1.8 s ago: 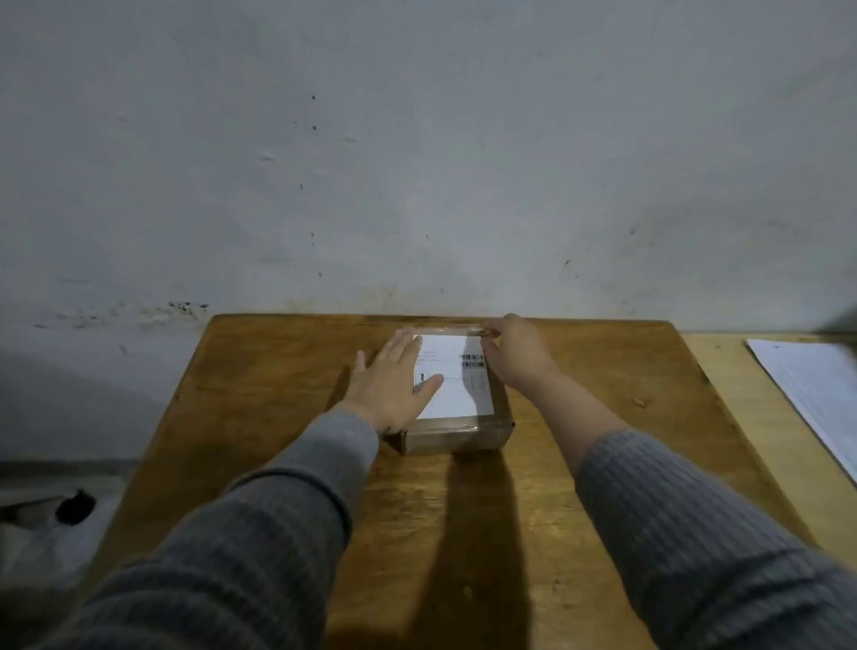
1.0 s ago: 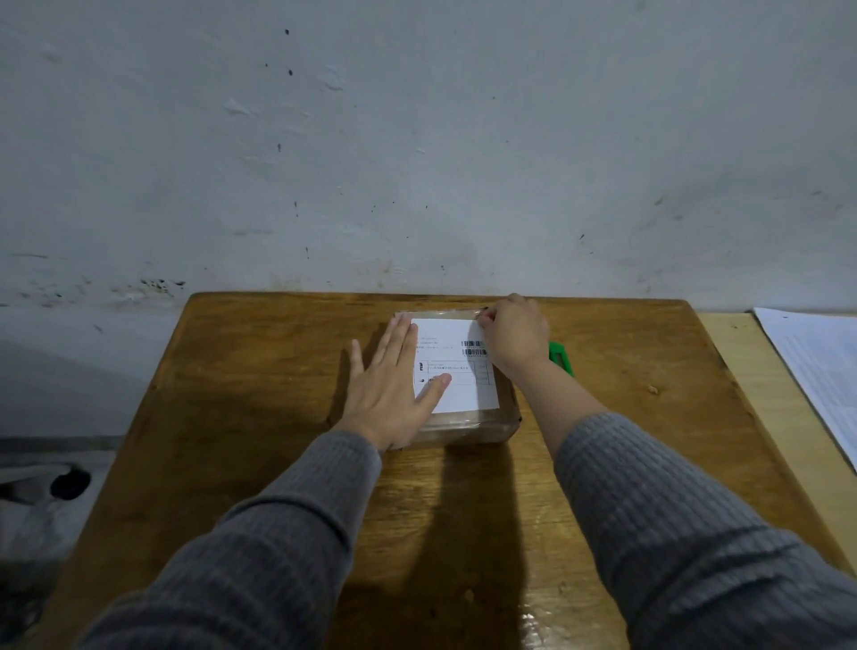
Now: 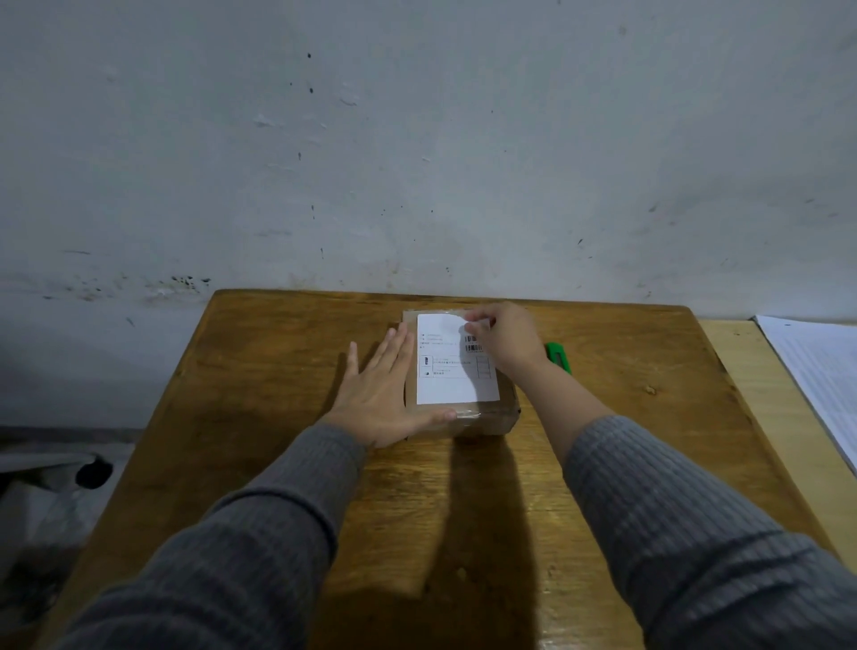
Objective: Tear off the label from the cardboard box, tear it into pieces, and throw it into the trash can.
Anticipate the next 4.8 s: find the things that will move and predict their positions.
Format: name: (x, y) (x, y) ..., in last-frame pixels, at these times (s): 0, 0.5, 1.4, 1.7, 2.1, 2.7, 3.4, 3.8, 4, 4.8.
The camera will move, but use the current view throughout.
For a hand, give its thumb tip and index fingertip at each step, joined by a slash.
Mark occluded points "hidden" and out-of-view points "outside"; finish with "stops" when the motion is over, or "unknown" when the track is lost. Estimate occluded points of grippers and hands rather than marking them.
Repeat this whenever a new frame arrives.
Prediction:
white paper shipping label: (455, 358) (473, 350) (526, 422) (513, 478) outside outside outside outside outside outside
left hand: (457, 412)/(411, 325) (457, 414)/(412, 327) (498, 411)/(492, 388) (482, 471)/(470, 436) outside outside outside outside outside outside
right hand: (468, 320)/(467, 314) (492, 301)/(490, 308) (560, 407)/(555, 370) (558, 481)/(551, 447) outside outside outside outside outside outside

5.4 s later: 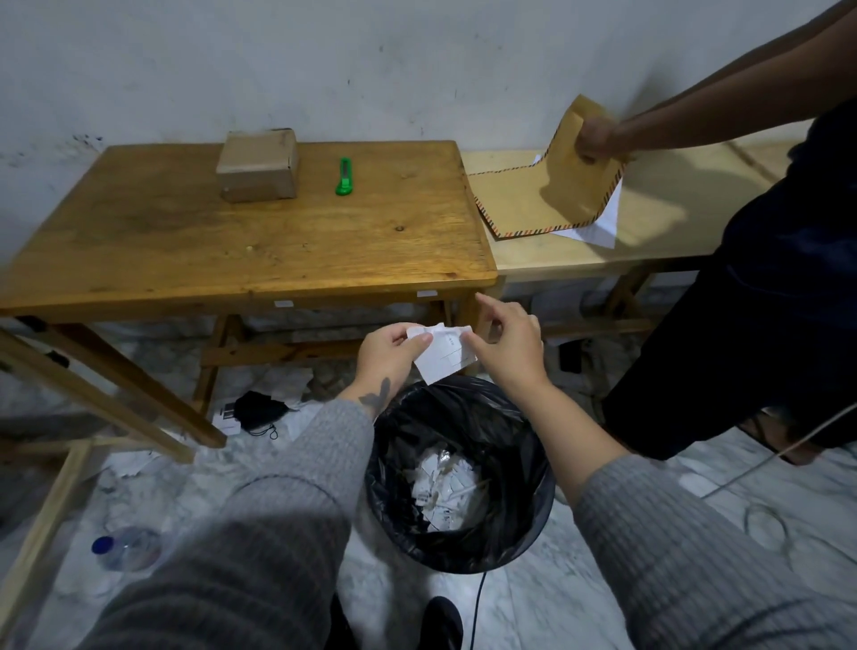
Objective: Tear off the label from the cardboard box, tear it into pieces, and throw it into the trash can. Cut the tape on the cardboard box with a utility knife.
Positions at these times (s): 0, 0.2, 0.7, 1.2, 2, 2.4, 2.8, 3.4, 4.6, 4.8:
white paper shipping label: (442, 351) (444, 360) (448, 364) (448, 362) (455, 364) (452, 380) (470, 430) hidden hidden hidden
left hand: (426, 333)/(432, 330) (436, 338)/(443, 340) (449, 331)/(452, 339) (441, 339)/(448, 339) (456, 344)/(452, 345) (452, 373)/(450, 363) (481, 426)/(474, 422) (430, 366)/(433, 358) (255, 149)/(265, 145) (257, 144)/(255, 134)
right hand: (464, 324)/(472, 295) (449, 338)/(446, 328) (459, 336)/(462, 342) (465, 340)/(464, 344) (457, 344)/(462, 318) (456, 367)/(479, 346) (474, 428)/(476, 411) (450, 376)/(450, 366) (321, 153)/(326, 155) (336, 159)/(343, 159)

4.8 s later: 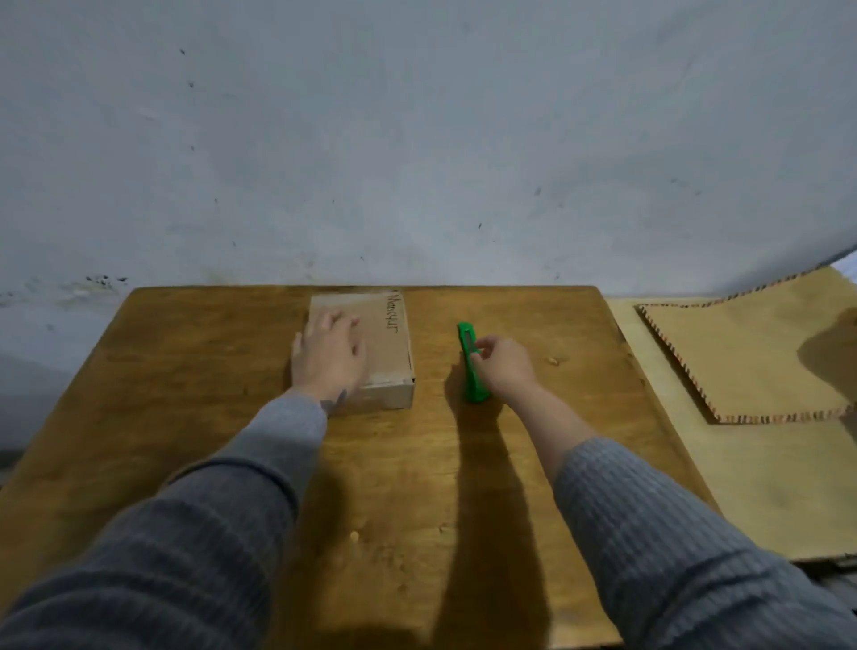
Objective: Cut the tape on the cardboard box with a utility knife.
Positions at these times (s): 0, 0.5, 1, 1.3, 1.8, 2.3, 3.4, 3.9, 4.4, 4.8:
brown cardboard box: (364, 348) (364, 345) (363, 346) (361, 355) (356, 368) (356, 367) (358, 369) (361, 368) (360, 366) (354, 366)
green utility knife: (471, 362) (459, 336) (436, 304) (420, 312) (372, 300) (353, 300) (387, 301) (395, 303) (414, 299) (429, 297)
left hand: (363, 335)/(355, 311) (370, 337)/(360, 312) (371, 332)/(352, 299) (368, 341)/(348, 306) (362, 352)/(338, 315) stops
right hand: (473, 352)/(476, 343) (457, 346)/(465, 321) (439, 334)/(426, 280) (428, 320)/(416, 292) (386, 302)/(378, 304) (366, 295)/(350, 284) (409, 293)/(388, 284) (413, 294)/(392, 286) (432, 294)/(412, 283) (439, 305)/(432, 280)

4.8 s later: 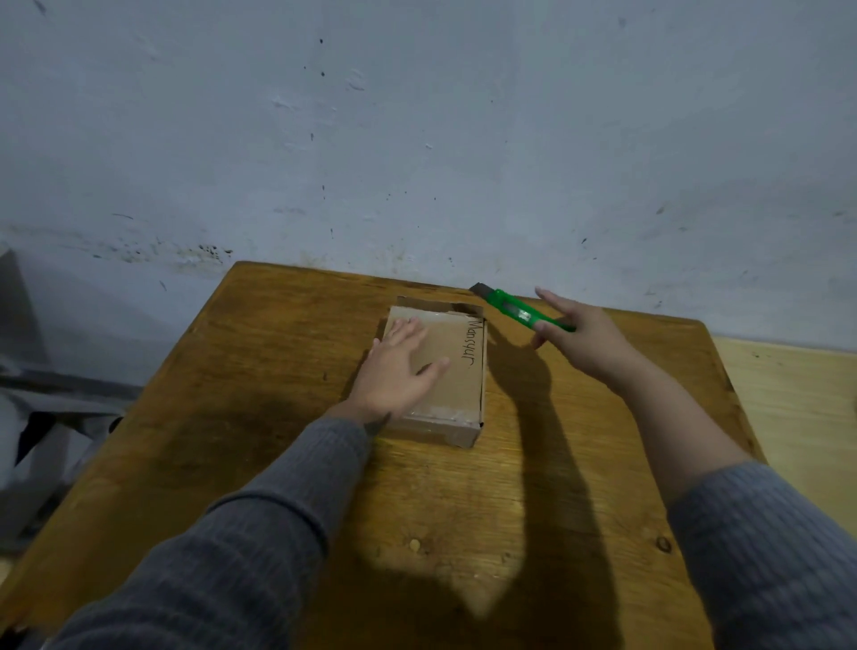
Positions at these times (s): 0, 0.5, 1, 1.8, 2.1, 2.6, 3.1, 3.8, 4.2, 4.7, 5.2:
green utility knife: (522, 312) (462, 392) (412, 414) (435, 417) (436, 413) (475, 417) (444, 415) (469, 421) (492, 426) (504, 423) (478, 416)
left hand: (449, 355)/(425, 316) (400, 432)/(403, 347) (402, 428)/(402, 346) (404, 426)/(403, 345) (427, 434)/(431, 350) (435, 438)/(435, 349) (418, 431)/(423, 350) (416, 431)/(422, 351) (447, 437)/(445, 346) (447, 437)/(445, 347) (428, 434)/(427, 341)
right hand: (533, 322)/(528, 295) (499, 406)/(475, 366) (450, 426)/(423, 396) (479, 428)/(447, 396) (476, 425)/(446, 393) (518, 422)/(483, 393) (481, 423)/(451, 394) (519, 433)/(479, 402) (536, 438)/(497, 408) (553, 432)/(511, 404) (520, 425)/(485, 394)

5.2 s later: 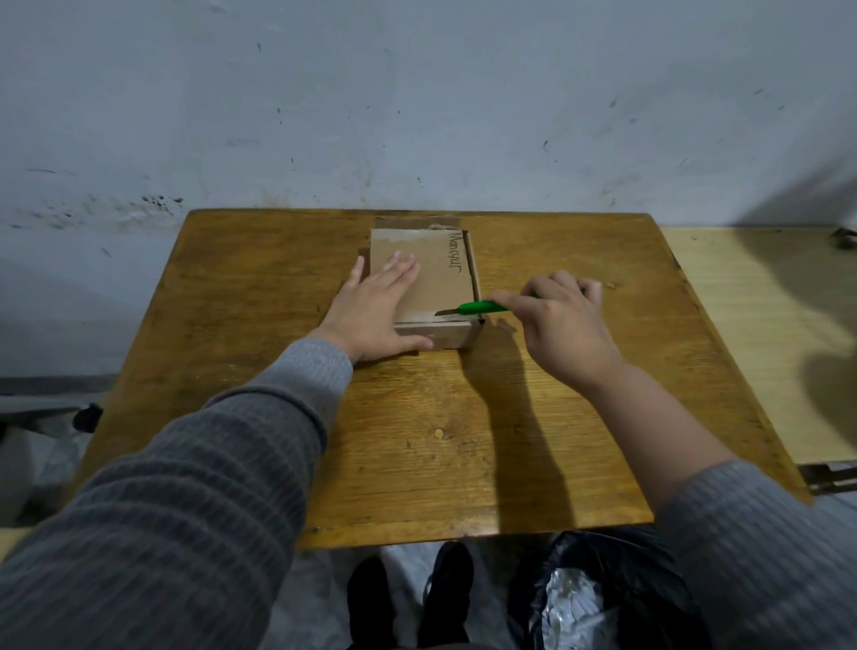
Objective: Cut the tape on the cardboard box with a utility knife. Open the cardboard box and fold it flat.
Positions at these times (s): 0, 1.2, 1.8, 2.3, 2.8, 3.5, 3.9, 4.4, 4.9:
brown cardboard box: (423, 284) (427, 282) (434, 275) (435, 272) (417, 291) (390, 299) (389, 295) (385, 305) (407, 340)
green utility knife: (483, 307) (537, 270) (561, 283) (564, 293) stops
left hand: (436, 338)/(419, 254) (466, 335)/(444, 250) (482, 320)/(457, 245) (482, 314)/(456, 245) (443, 304)/(419, 242) (397, 307)/(408, 264) (376, 300)/(328, 232) (366, 328)/(301, 264) (360, 354)/(331, 291)
right hand: (522, 308)/(487, 287) (555, 282)/(552, 249) (563, 291)/(575, 278) (490, 253)/(492, 226) (474, 289)/(490, 260) (444, 318)/(449, 282) (458, 312)/(463, 284) (437, 296)/(422, 266) (480, 241)/(471, 236)

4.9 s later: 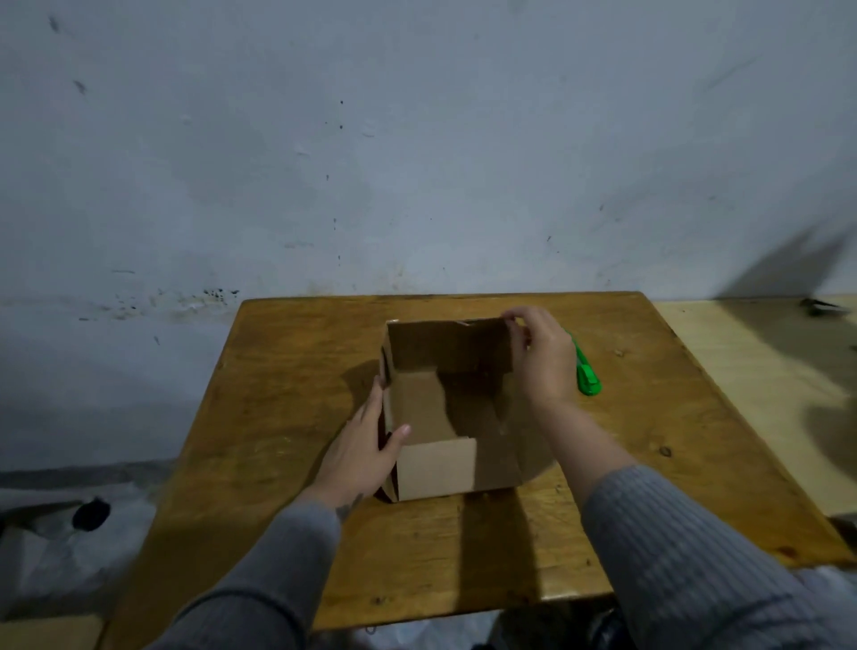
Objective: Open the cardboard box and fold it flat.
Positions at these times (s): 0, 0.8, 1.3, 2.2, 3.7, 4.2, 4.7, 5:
brown cardboard box: (455, 406) (447, 377) (448, 384) (448, 407) (440, 403) (441, 404) (427, 408) (426, 407)
left hand: (412, 421)/(383, 366) (403, 373)/(389, 336) (399, 377)/(377, 341) (405, 452)/(379, 420) (431, 420)/(419, 373) (389, 417)/(379, 377) (340, 429)/(294, 410) (342, 435)/(298, 414)
right hand: (514, 319)/(506, 315) (509, 294)/(489, 266) (476, 324)/(472, 295) (478, 475)/(472, 462) (460, 398)/(472, 365) (407, 424)/(404, 388) (375, 476)/(382, 402) (375, 478)/(381, 402)

